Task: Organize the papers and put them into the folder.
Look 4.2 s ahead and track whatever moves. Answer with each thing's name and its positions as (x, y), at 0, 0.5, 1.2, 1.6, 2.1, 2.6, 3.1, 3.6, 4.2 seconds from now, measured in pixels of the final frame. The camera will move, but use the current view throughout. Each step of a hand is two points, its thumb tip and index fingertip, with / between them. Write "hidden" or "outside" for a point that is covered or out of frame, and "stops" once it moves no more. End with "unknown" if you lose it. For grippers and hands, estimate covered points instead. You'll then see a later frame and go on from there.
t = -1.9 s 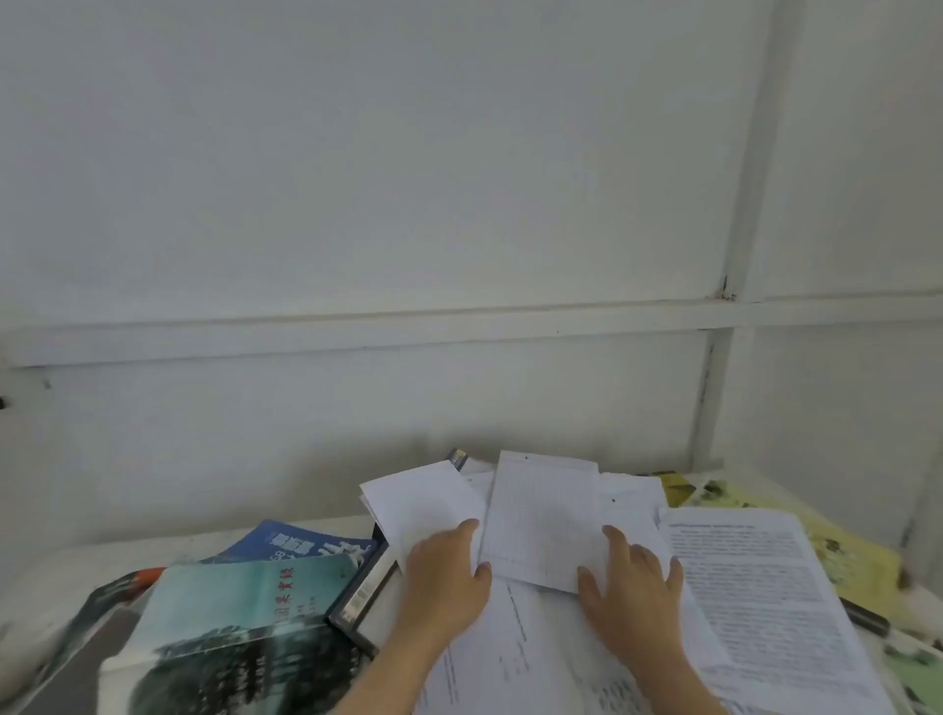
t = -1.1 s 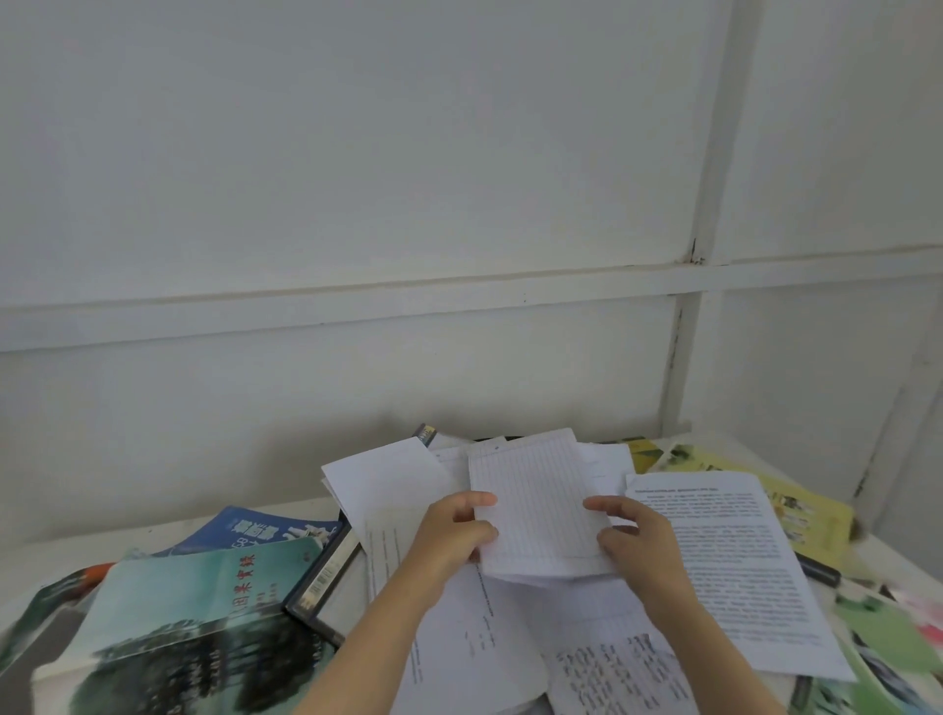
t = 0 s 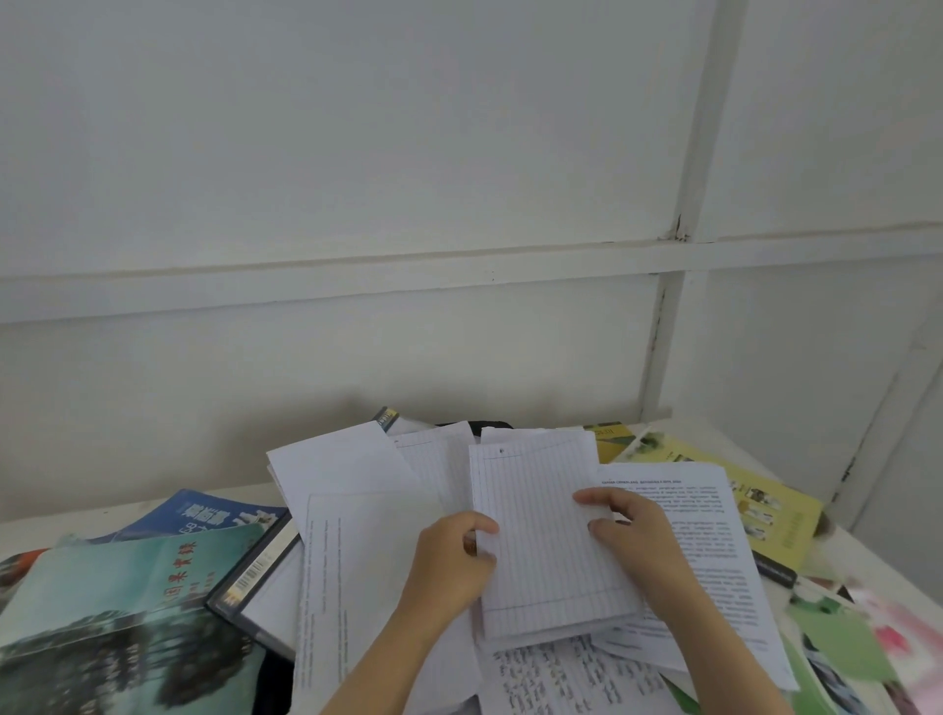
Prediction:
stack of lined papers: (548, 537) (669, 551) (680, 539) (589, 600) (569, 622) (585, 583) (537, 438) (510, 481) (398, 588)
printed text sheet: (693, 568) (704, 670) (658, 629) hidden hidden hidden hidden hidden hidden
left hand: (486, 552)/(503, 525) (582, 554)/(595, 523) (603, 523)/(608, 501) (512, 560)/(517, 544) (487, 589)/(494, 568) (501, 567)/(508, 546) (476, 469)/(507, 455) (451, 528)/(484, 506) (346, 600)/(364, 576)
right hand: (595, 519)/(572, 496) (732, 547)/(704, 520) (732, 506)/(698, 487) (635, 555)/(600, 544) (595, 559)/(570, 560) (607, 547)/(581, 540) (582, 460)/(561, 456) (551, 530)/(522, 522) (448, 600)/(420, 588)

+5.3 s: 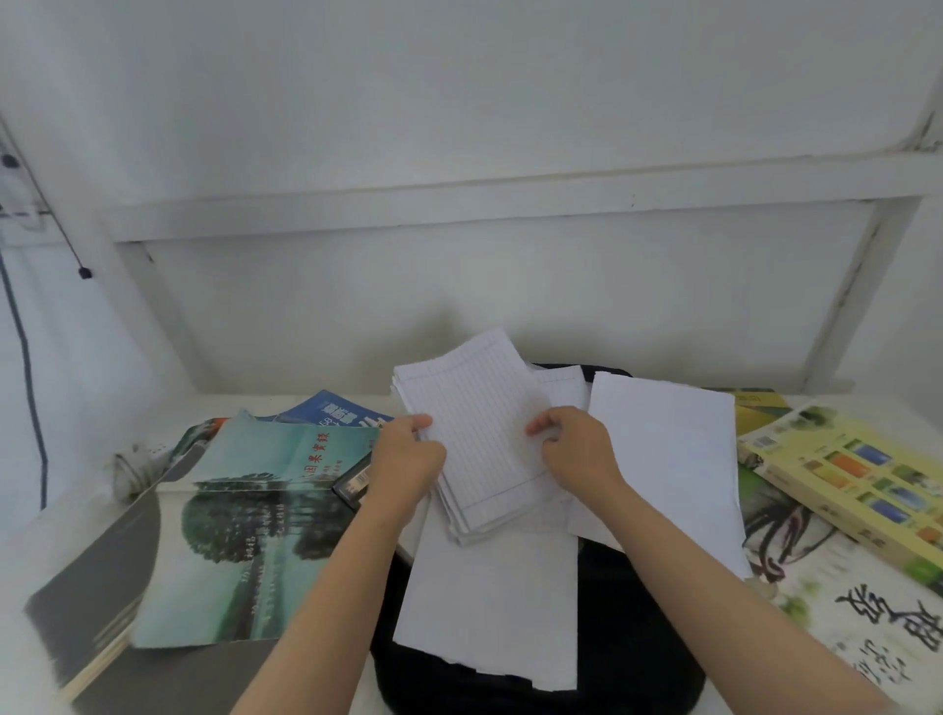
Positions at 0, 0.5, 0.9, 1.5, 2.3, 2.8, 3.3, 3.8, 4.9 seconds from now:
stack of lined papers: (482, 432) (483, 452) (527, 423) (634, 491) (525, 452) (540, 454) (508, 463) (468, 534) (488, 544)
left hand: (431, 453)/(429, 414) (425, 432)/(441, 392) (462, 396)/(477, 352) (584, 462)/(589, 429) (478, 428)/(497, 399) (495, 419)/(513, 388) (466, 414)/(487, 381) (426, 475)/(455, 450) (456, 500)/(471, 463)
right hand: (563, 442)/(528, 428) (544, 455)/(513, 438) (589, 432)/(568, 421) (693, 490)/(669, 482) (572, 461)/(562, 447) (577, 443)/(568, 429) (563, 454)/(565, 408) (526, 530)/(519, 495) (547, 543)/(536, 508)

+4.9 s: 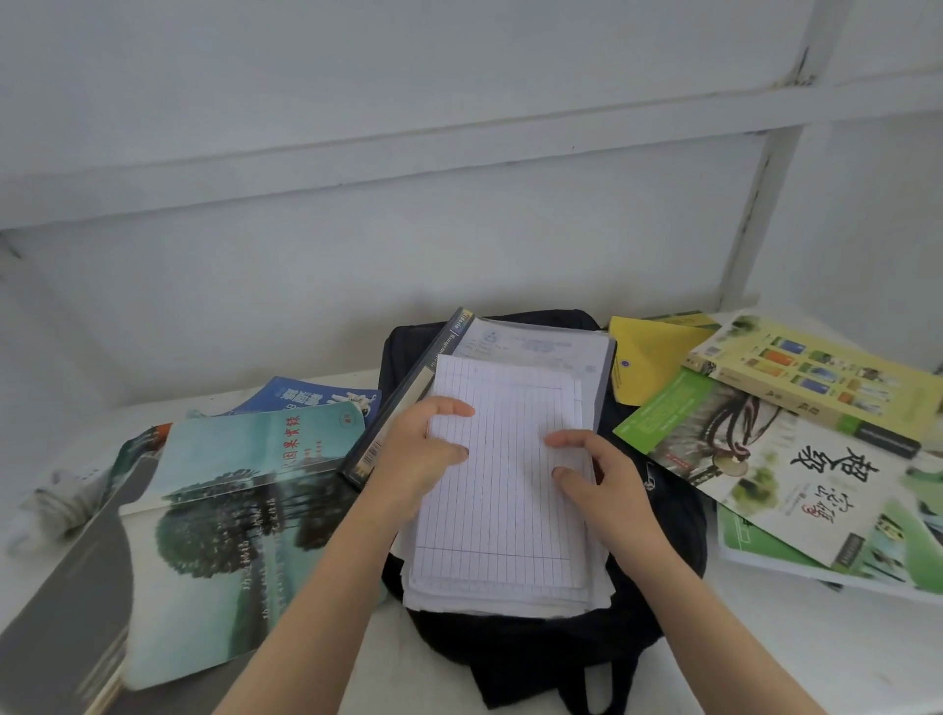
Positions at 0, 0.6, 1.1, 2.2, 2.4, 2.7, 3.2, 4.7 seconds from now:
stack of lined papers: (504, 484) (503, 491) (510, 494) (517, 469) (518, 413) (522, 394) (531, 410) (515, 395)
left hand: (464, 450)/(473, 411) (452, 456)/(464, 414) (460, 464)/(461, 425) (479, 452)/(460, 413) (472, 419)/(450, 375) (475, 396)/(487, 361) (500, 383)/(449, 269) (486, 466)/(512, 436)
right hand: (557, 470)/(543, 440) (548, 464)/(542, 431) (557, 475)/(550, 447) (560, 457)/(558, 434) (577, 417)/(575, 402) (581, 379)/(572, 372) (570, 365)/(633, 270) (575, 448)/(551, 440)

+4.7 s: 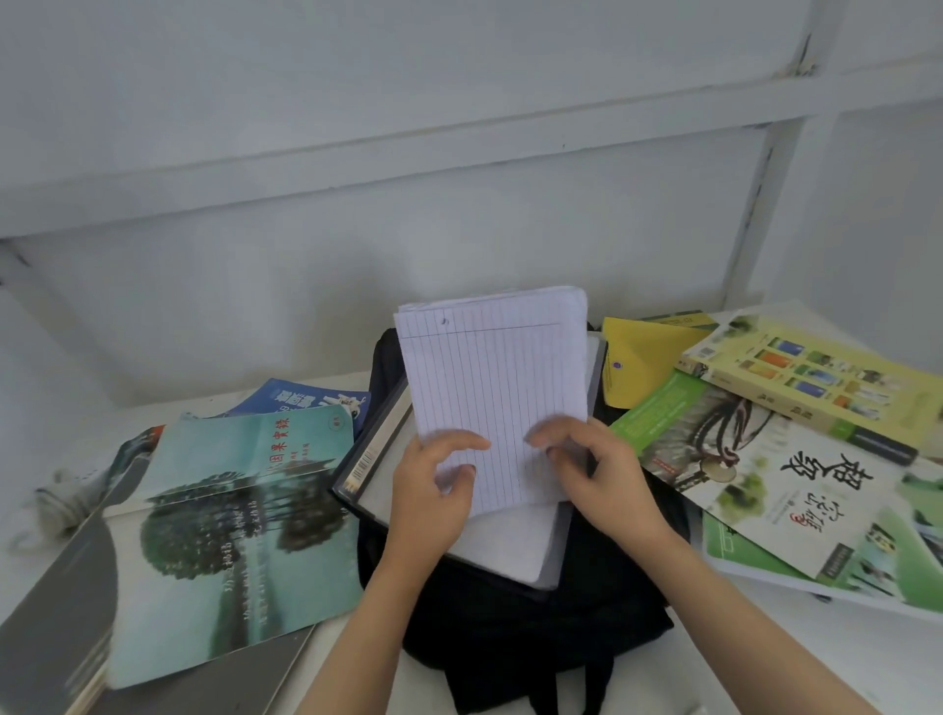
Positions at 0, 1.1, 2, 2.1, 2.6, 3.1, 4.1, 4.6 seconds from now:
stack of lined papers: (495, 398) (669, 404) (636, 406) (631, 404) (549, 402) (510, 445) stops
clear plastic folder with black spine: (479, 494) (479, 494) (478, 442) (487, 445) (441, 452) (427, 451) stops
left hand: (466, 469)/(489, 439) (591, 541)/(549, 425) (466, 477)/(502, 491) (460, 474)/(476, 460) (275, 389)/(256, 340) (203, 410)/(181, 370) (312, 430)/(308, 414) (308, 433)/(306, 411)
right hand: (556, 451)/(530, 443) (716, 417)/(730, 360) (682, 416)/(686, 364) (676, 414)/(677, 363) (593, 412)/(588, 358) (549, 449)/(538, 402) stops

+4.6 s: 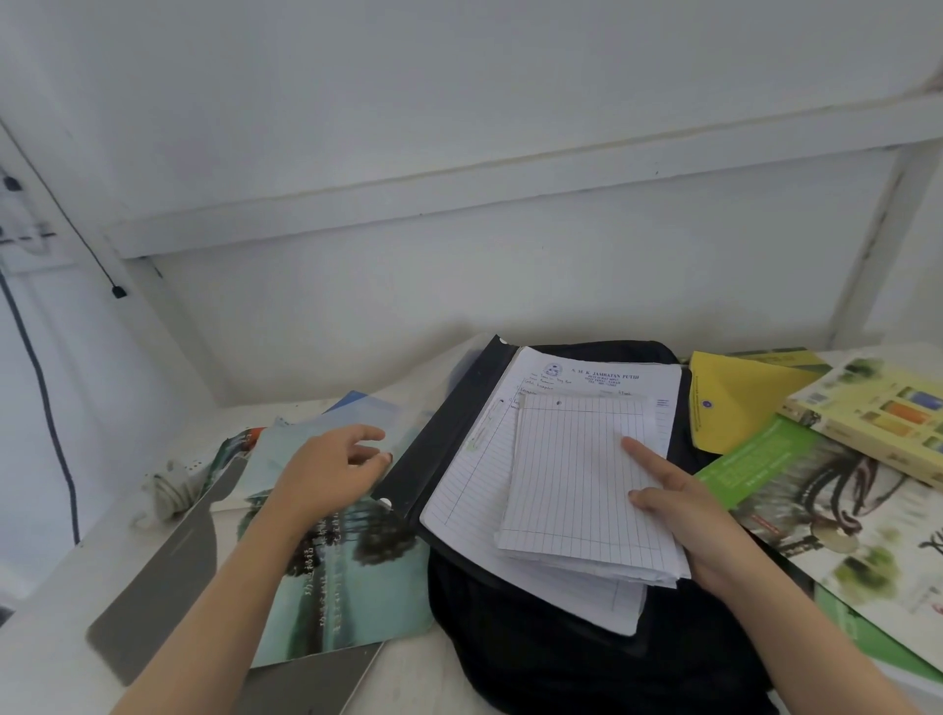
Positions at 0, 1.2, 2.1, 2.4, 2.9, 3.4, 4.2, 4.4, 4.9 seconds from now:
stack of lined papers: (589, 485) (587, 485) (510, 395) (465, 380) (410, 388) (391, 402) (357, 412) (359, 409) (360, 428)
left hand: (389, 450)/(387, 428) (358, 454)/(380, 436) (396, 445)/(377, 365) (399, 451)/(379, 369) (400, 467)/(378, 384) (400, 476)/(373, 393) (398, 477)/(393, 405) (378, 454)/(394, 422) (294, 465)/(256, 463)
right hand: (631, 494)/(619, 440) (629, 494)/(618, 440) (551, 392)/(527, 357) (505, 388)/(509, 349) (439, 387)/(460, 369) (434, 395)/(443, 368) (420, 424)/(423, 390) (446, 431)/(445, 400) (520, 441)/(520, 414)

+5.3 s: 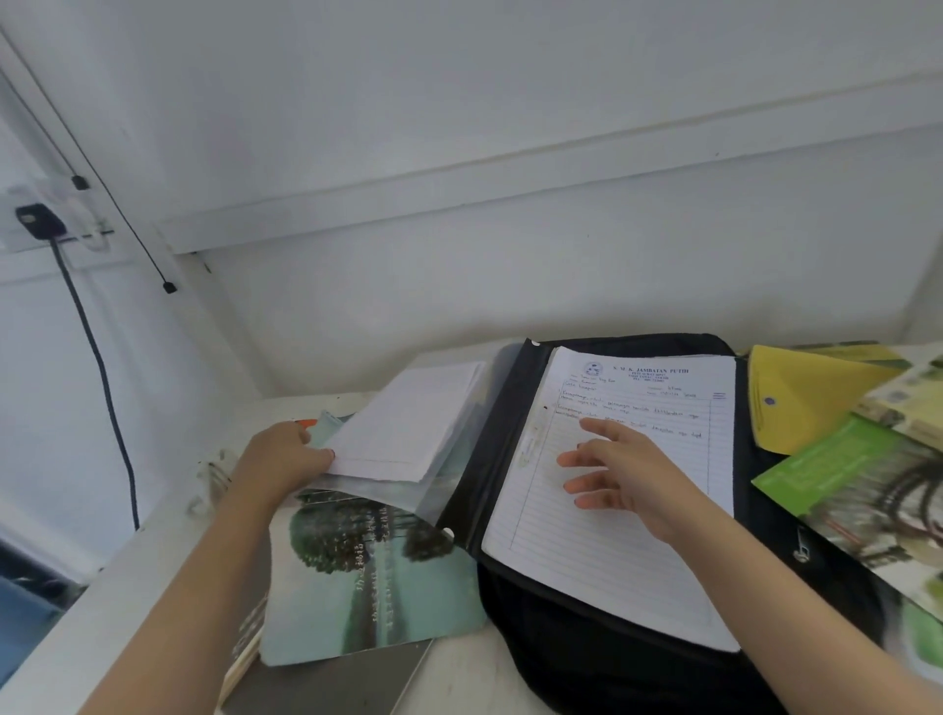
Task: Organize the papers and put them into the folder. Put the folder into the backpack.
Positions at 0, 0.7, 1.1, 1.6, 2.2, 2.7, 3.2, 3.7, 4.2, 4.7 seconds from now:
stack of lined papers: (407, 422) (447, 368) (618, 465) (628, 492) (642, 498) (631, 486) (642, 534) (720, 583) (772, 622) (786, 640)
clear plastic folder with black spine: (545, 472) (550, 462) (614, 475) (619, 485) (634, 484) (620, 472) (639, 519) (695, 557) (726, 592) (747, 609)
left hand: (332, 449)/(319, 451) (312, 322)/(402, 335) (513, 462)/(533, 457) (527, 463)/(539, 468) (570, 469)/(586, 429) (532, 470)/(545, 384) (527, 504)/(555, 422) (595, 499)/(614, 419) (616, 520)/(623, 439) (643, 512)/(665, 435)
right hand: (579, 447)/(577, 418) (588, 381)/(594, 353) (686, 423)/(735, 369) (690, 513)/(746, 439) (709, 505)/(761, 439) (703, 496)/(755, 427) (741, 523)/(761, 436) (804, 561)/(795, 472) (853, 639)/(836, 541) (881, 676)/(910, 572)

